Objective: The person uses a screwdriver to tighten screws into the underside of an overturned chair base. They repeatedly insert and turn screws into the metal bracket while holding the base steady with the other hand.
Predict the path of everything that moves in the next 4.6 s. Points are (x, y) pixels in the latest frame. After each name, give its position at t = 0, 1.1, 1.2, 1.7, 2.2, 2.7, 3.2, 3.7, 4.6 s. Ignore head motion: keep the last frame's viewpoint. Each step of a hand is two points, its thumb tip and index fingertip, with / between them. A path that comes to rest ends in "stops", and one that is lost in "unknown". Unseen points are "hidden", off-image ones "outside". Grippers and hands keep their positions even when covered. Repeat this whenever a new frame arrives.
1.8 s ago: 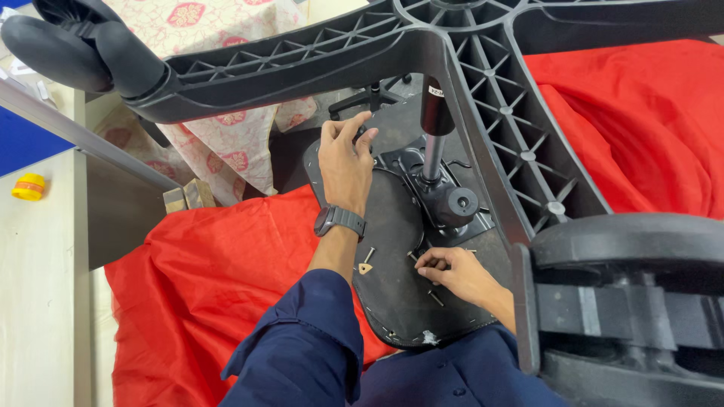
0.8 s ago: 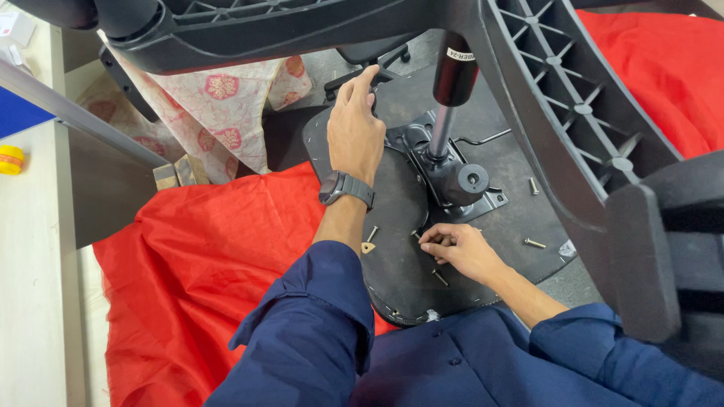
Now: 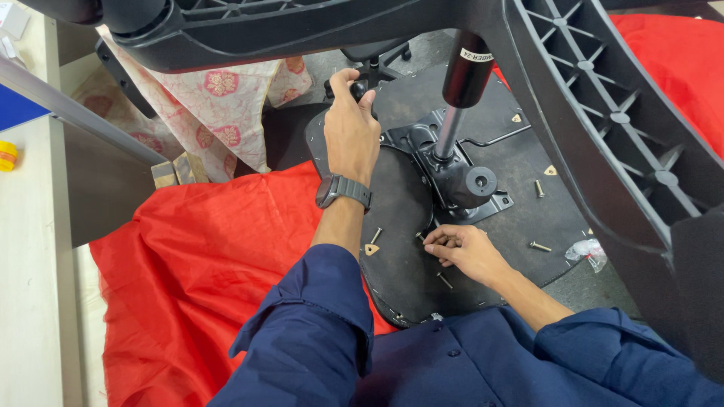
black-handled screwdriver: (360, 95) (359, 119) (357, 125) (346, 98) (359, 96) (372, 95) (378, 100) (367, 110) (381, 101)
left hand: (367, 90)/(352, 73) (345, 78)/(360, 125) (341, 86)/(357, 131) (351, 80)/(335, 87) (375, 96)/(362, 92) (379, 95)/(378, 72) (386, 95)/(381, 82) (362, 111)/(367, 76) (387, 91)/(394, 71)

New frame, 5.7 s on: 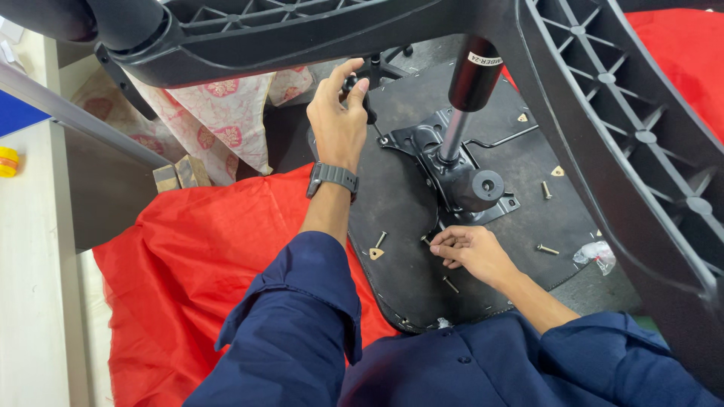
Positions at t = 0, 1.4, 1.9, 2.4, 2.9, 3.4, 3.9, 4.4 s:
black-handled screwdriver: (360, 102) (358, 108) (355, 111) (355, 118) (352, 120) (364, 121) (372, 116) (369, 117)
left hand: (366, 82)/(358, 59) (362, 92)/(351, 66) (351, 94)/(353, 81) (365, 107)/(354, 92) (343, 115)/(342, 84) (381, 111)/(379, 92) (365, 110)/(375, 80) (382, 110)/(378, 101)

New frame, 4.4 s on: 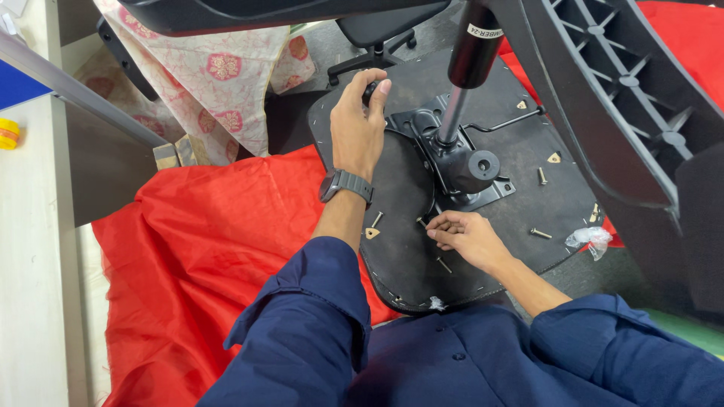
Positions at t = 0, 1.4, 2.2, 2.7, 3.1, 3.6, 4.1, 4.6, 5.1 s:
left hand: (385, 88)/(381, 79) (390, 79)/(389, 59) (402, 88)/(397, 68) (392, 84)/(385, 62) (388, 87)/(385, 69) (382, 83)/(377, 59) (394, 86)/(389, 65) (374, 80)/(378, 51) (397, 85)/(399, 63)

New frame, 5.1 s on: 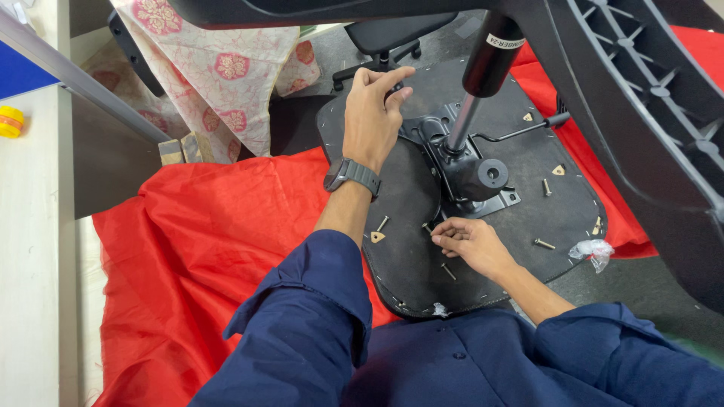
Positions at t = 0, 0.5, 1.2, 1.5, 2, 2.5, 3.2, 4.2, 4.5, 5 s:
black-handled screwdriver: (393, 95) (387, 88) (384, 90) (397, 84) (390, 85) (368, 95) (374, 94) (405, 86) (395, 86) (388, 90)
left hand: (407, 90)/(410, 68) (399, 82)/(392, 52) (382, 91)/(400, 65) (397, 90)/(412, 56) (405, 59)/(397, 83) (382, 74)/(373, 82) (390, 86)/(377, 79) (415, 74)/(412, 74) (408, 65)/(402, 83) (401, 78)/(396, 80)

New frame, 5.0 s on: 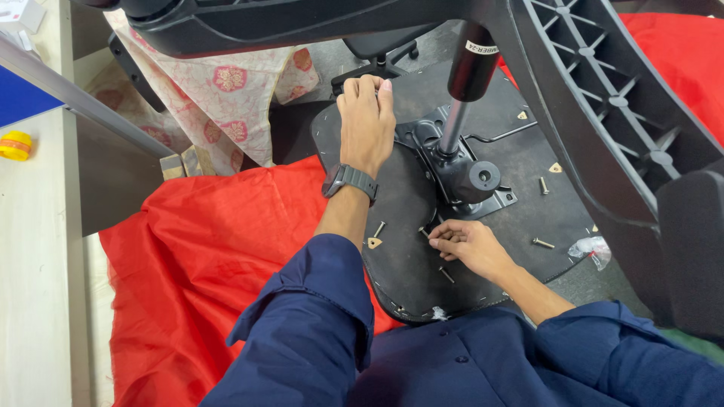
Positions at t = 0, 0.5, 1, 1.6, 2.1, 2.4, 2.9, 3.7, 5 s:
black-handled screwdriver: (377, 97) (386, 97) (387, 117) (369, 97) (367, 109) (358, 104) (365, 92) (377, 92) (311, 143)
left hand: (388, 85)/(384, 86) (396, 89)/(398, 88) (385, 82)/(388, 125) (391, 60)/(362, 75) (374, 95)/(363, 97) (349, 106)/(350, 86) (374, 65)/(362, 68) (361, 49)/(380, 88) (315, 123)/(306, 110)

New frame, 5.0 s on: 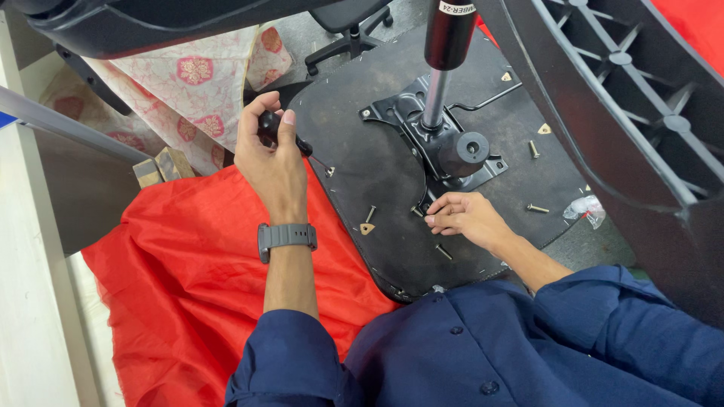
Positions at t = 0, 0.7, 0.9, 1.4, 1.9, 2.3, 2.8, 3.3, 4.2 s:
black-handled screwdriver: (287, 136) (288, 134) (294, 135) (301, 140) (307, 124) (308, 134) (308, 133) (307, 139) (296, 133)
left hand: (289, 113)/(278, 99) (282, 107)/(276, 102) (256, 92)/(287, 120) (270, 82)/(293, 111) (275, 72)/(308, 105) (303, 81)/(312, 133) (296, 77)/(308, 110) (286, 84)/(305, 134) (279, 81)/(295, 109)

